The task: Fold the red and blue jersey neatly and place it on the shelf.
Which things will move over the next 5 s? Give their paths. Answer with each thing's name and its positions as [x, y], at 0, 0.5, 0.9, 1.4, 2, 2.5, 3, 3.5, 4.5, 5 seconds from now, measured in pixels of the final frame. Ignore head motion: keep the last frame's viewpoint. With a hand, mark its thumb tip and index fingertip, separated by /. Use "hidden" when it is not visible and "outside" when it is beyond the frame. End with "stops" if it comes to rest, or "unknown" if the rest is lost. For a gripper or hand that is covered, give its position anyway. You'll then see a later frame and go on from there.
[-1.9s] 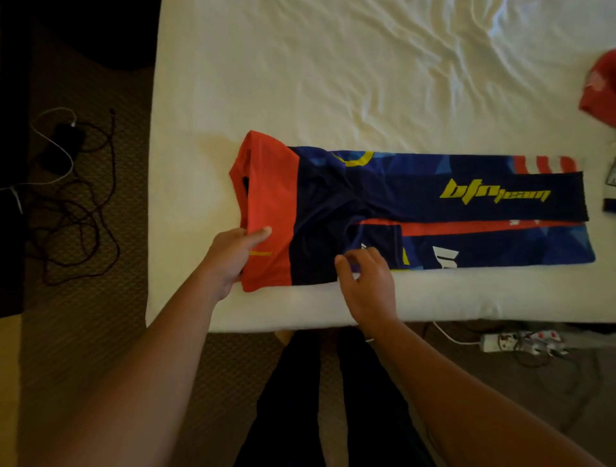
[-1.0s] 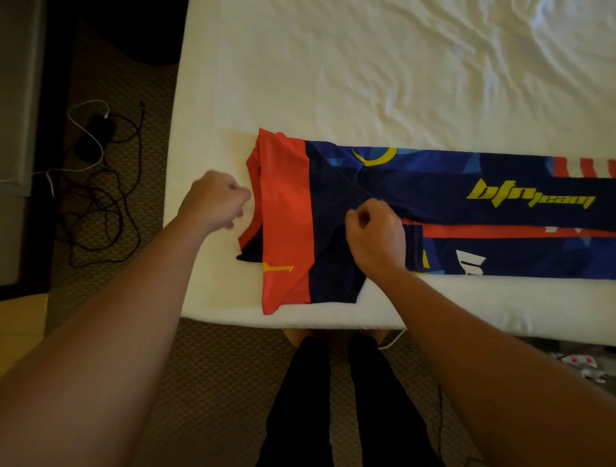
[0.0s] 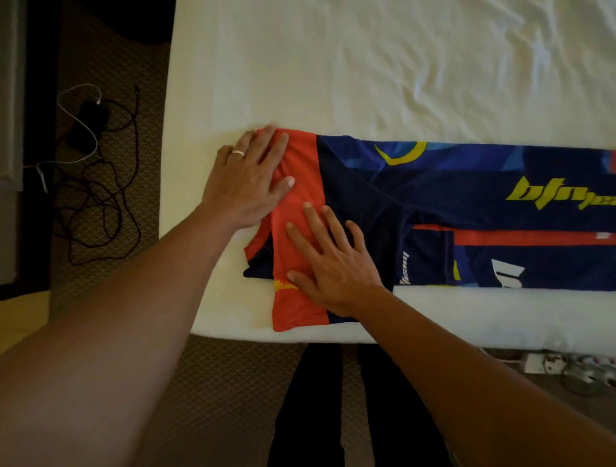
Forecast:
red and blue jersey: [448, 217] [454, 222] [479, 214] [472, 217] [478, 216] [469, 218] [469, 218] [509, 217] [434, 218] [360, 219]
left hand: [291, 175]/[280, 132] [295, 185]/[293, 161] [315, 160]/[294, 174] [314, 147]/[298, 148] [365, 175]/[345, 138] [382, 199]/[364, 147] [584, 291]/[566, 264] outside [475, 280]/[485, 288] [287, 268]/[291, 278]
right hand: [287, 272]/[293, 222] [287, 301]/[294, 300] [398, 223]/[394, 226] [448, 149]/[438, 153] [435, 164]/[442, 142] [427, 201]/[442, 160] [604, 185]/[598, 160] outside [490, 144]/[503, 140] [300, 133]/[305, 131]

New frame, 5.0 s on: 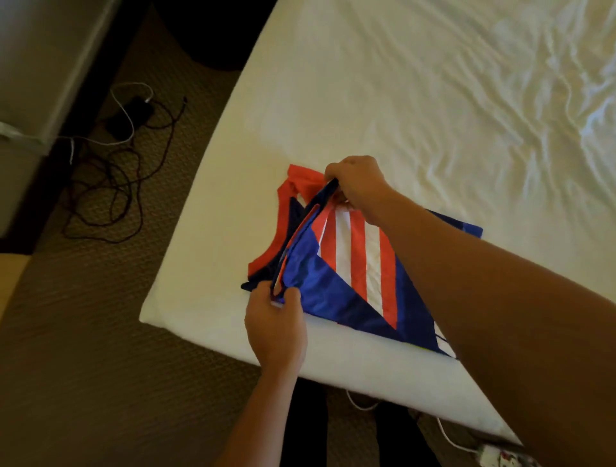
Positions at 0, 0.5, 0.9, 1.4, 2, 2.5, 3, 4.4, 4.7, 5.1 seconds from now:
red and blue jersey: [361, 265] [359, 260] [360, 257] [360, 257] [351, 258] [410, 183] [395, 216] [382, 272] [402, 283] [220, 347]
left hand: [285, 292]/[286, 302] [262, 273]/[243, 263] [341, 216]/[320, 178] [334, 279]/[325, 233] [330, 202]/[333, 166] [347, 105]/[336, 109] [307, 258]/[311, 256] [324, 254]/[319, 252] [328, 243]/[316, 232] unknown
right hand: [328, 179]/[332, 178] [338, 161]/[336, 170] [408, 247]/[424, 220] [381, 310]/[397, 269] [422, 232]/[422, 201] [520, 162]/[537, 169] [467, 277]/[469, 263] [457, 274]/[459, 278] [489, 260]/[484, 260] [489, 101]/[489, 107]

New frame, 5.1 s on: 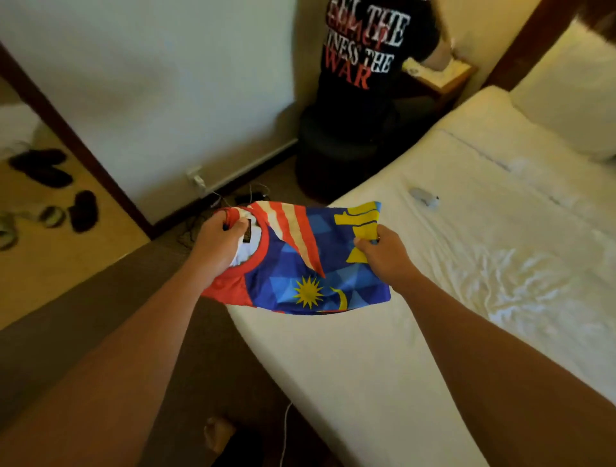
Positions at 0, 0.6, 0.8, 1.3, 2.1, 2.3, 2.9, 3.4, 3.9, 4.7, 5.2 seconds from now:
red and blue jersey: [300, 258] outside outside outside outside outside outside outside outside outside outside
left hand: [244, 215]/[244, 213] outside outside outside outside outside outside outside outside outside outside
right hand: [357, 240]/[360, 242] [48, 120]/[61, 126] outside outside outside outside outside outside outside outside outside

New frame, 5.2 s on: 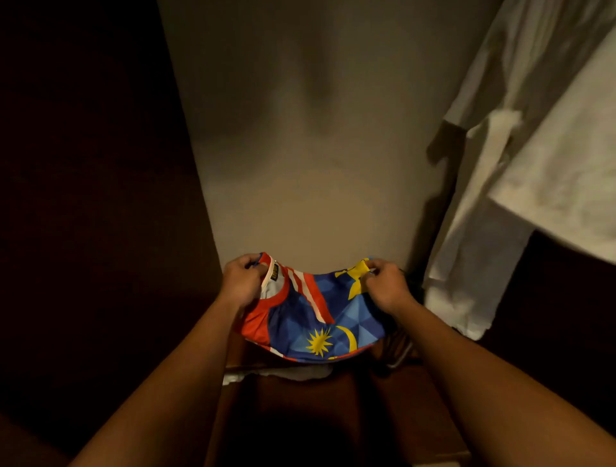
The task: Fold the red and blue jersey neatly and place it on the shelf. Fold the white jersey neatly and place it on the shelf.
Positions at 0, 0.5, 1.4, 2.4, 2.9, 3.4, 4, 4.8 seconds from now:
red and blue jersey: [313, 312] [312, 338] [303, 322] [307, 319] [307, 319] [307, 319] [307, 319] hidden
left hand: [264, 270]/[268, 263] [276, 310]/[277, 301] [295, 332]/[284, 316] [298, 331]/[286, 334] [312, 328]/[295, 323] outside unknown
right hand: [368, 279]/[357, 276] [349, 313]/[343, 306] [326, 330]/[330, 314] [329, 323]/[335, 318] [365, 316]/[366, 315] [372, 461]/[367, 429] unknown

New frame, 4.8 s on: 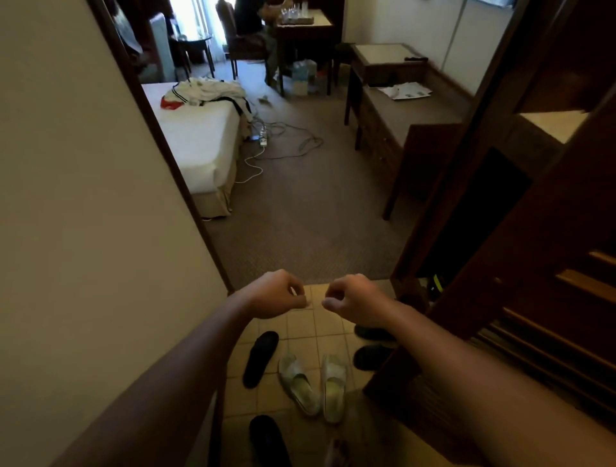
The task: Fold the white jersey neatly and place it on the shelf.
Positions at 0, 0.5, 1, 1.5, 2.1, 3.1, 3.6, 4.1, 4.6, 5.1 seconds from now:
white jersey with dark stripes: [207, 93] [207, 93] [207, 93] [207, 93] [207, 93] [207, 93] [207, 93] [207, 93] [205, 94] [201, 72]
left hand: [309, 300]/[308, 296] [286, 233]/[282, 236] [268, 158]/[265, 157] [268, 107]/[261, 109] [261, 80]/[255, 83] [223, 54]/[218, 58] [197, 51]/[193, 56] [181, 56]/[178, 59] [180, 73]/[179, 74] [170, 59]/[168, 62]
right hand: [322, 301]/[325, 303] [316, 229]/[319, 234] [316, 149]/[321, 152] [301, 99]/[307, 102] [285, 71]/[290, 74] [237, 50]/[241, 50] [213, 52]/[216, 53] [194, 57]/[196, 58] [195, 74]/[196, 76] [175, 55]/[175, 59]

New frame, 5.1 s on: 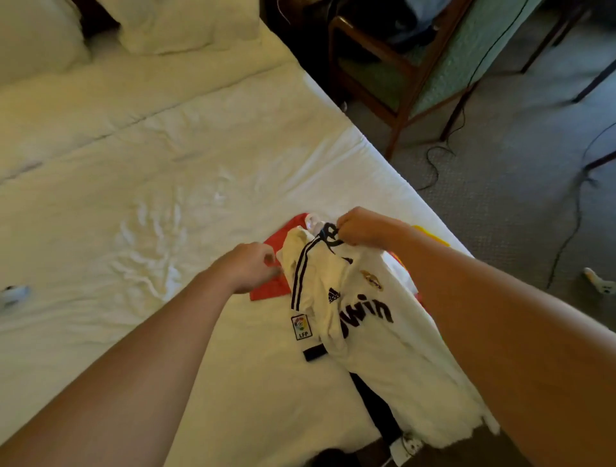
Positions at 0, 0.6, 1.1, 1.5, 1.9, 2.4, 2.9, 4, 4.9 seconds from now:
white jersey with dark stripes: [380, 332] [172, 458] outside outside outside outside outside outside outside
left hand: [284, 269]/[273, 269] outside outside outside outside outside outside outside unknown
right hand: [345, 238]/[340, 237] outside outside outside outside outside outside [125, 294]/[112, 310] outside

